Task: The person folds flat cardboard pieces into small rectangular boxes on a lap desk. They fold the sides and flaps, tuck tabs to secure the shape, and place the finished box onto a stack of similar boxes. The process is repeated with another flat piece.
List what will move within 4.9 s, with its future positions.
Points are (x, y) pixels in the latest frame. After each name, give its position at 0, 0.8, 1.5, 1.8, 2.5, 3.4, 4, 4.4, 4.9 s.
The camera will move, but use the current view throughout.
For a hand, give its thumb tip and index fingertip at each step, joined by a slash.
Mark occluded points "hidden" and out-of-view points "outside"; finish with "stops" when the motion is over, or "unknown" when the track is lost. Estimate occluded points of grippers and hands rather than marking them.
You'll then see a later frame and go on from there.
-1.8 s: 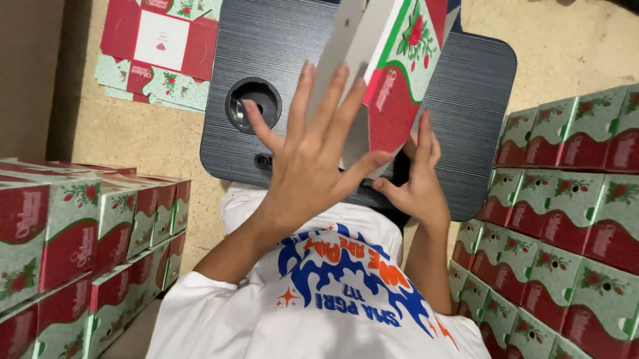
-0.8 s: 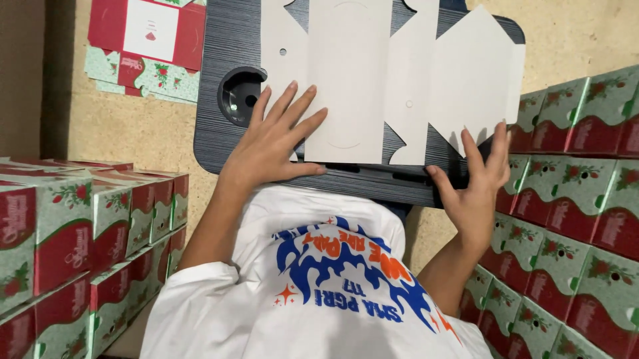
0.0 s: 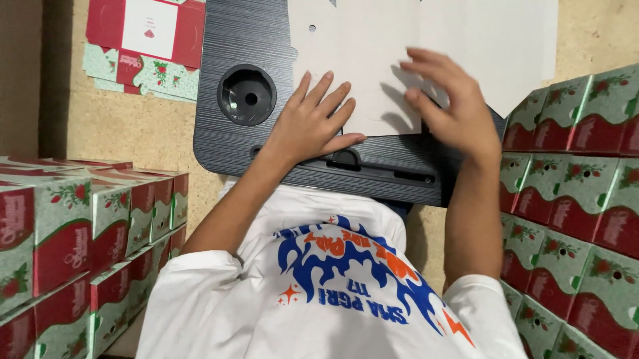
red and green floral cardboard box blank: (414, 50) (415, 60) (417, 62) (413, 67) (405, 57) (413, 75) (407, 84) (411, 83) (405, 74)
left hand: (366, 140)/(352, 101) (358, 61)/(351, 56) (357, 56)/(345, 11) (355, 67)/(352, 38) (363, 67)/(359, 22) (362, 77)/(361, 24) (367, 85)/(360, 34) (371, 95)/(364, 37) (373, 93)/(372, 38)
right hand: (405, 92)/(400, 63) (421, 2)/outside (418, 21)/(417, 32) (396, 54)/(386, 31) (402, 51)/(380, 35) (374, 63)/(382, 29) (370, 70)/(379, 32) (371, 68)/(374, 32) (368, 64)/(376, 26)

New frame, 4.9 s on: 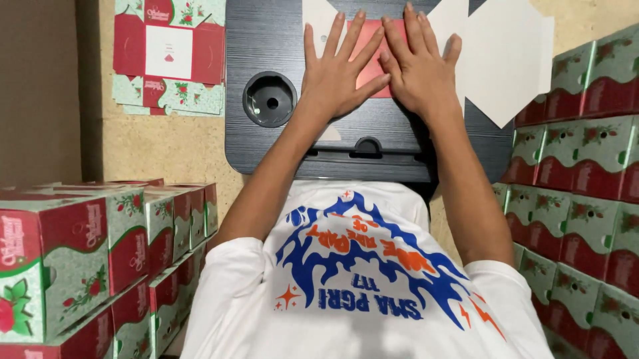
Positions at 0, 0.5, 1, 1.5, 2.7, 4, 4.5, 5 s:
left hand: (390, 79)/(384, 28) (340, 34)/(349, 6) (326, 156)/(323, 99) (324, 152)/(325, 113) (330, 69)/(293, 28) (324, 104)/(317, 41) (325, 111)/(319, 35) (324, 113)/(320, 37)
right hand: (384, 53)/(387, 17) (469, 29)/(455, 9) (412, 106)/(402, 50) (399, 136)/(391, 37) (348, 12)/(345, 29) (324, 97)/(321, 61) (326, 104)/(322, 62) (332, 93)/(322, 54)

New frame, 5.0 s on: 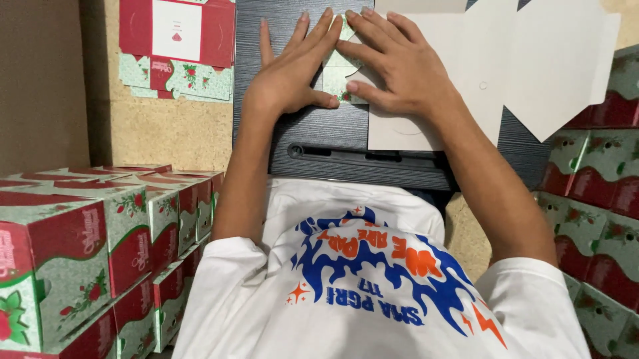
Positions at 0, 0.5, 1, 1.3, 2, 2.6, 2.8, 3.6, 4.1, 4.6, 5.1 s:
red and green floral cardboard box blank: (459, 60) (452, 60) (437, 58) (413, 59) (416, 61) (413, 63) (413, 65) (413, 61) stops
left hand: (337, 107)/(337, 20) (340, 108)/(346, 68) (308, 124)/(314, 90) (340, 99)/(336, 69) (409, 160)/(429, 120) (442, 123)/(426, 116) (446, 76)/(429, 81) (433, 59)/(440, 20) (427, 86)/(436, 23) (418, 97)/(433, 25) (416, 101)/(432, 23)
right hand: (347, 87)/(339, 41) (355, 67)/(358, 29) (317, 57)/(321, 10) (357, 11)/outside (460, 5)/(451, 8) (444, 78)/(432, 52) (467, 68)/(454, 32) (423, 76)/(445, 21) (418, 86)/(439, 21) (420, 80)/(437, 20) (422, 80)/(442, 21)

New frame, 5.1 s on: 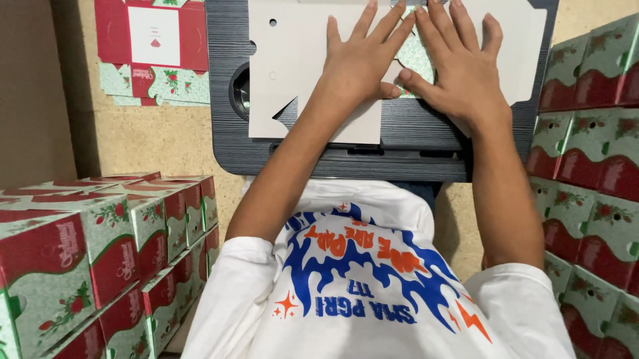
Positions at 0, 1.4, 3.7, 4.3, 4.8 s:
red and green floral cardboard box blank: (393, 52) (396, 55) (396, 55) (396, 55) outside
dark gray lap desk: (375, 66) (375, 66) outside outside outside
left hand: (400, 94)/(411, 13) (309, 17)/outside unknown
right hand: (402, 72)/(419, 11) (555, 67)/(605, 23) outside outside outside

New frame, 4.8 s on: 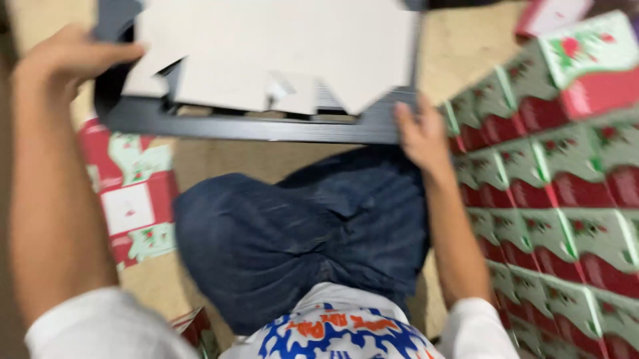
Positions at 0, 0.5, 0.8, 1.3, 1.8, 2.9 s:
red and green floral cardboard box blank: (280, 42) (260, 91) (256, 96) (268, 85) (286, 91) (258, 112)
dark gray lap desk: (262, 55) (253, 99) (254, 102) (259, 100) (273, 109) (244, 115)
left hand: (143, 51)/(138, 42) (173, 138)/(145, 141) (169, 149)/(121, 145) (170, 132)/(122, 134) (187, 133)/(136, 126) (305, 120)/(300, 99)
right hand: (401, 106)/(400, 97) (368, 117)/(367, 98) (373, 104)/(371, 101) (377, 94)/(377, 90) (394, 103)/(393, 99) (330, 140)/(326, 119)

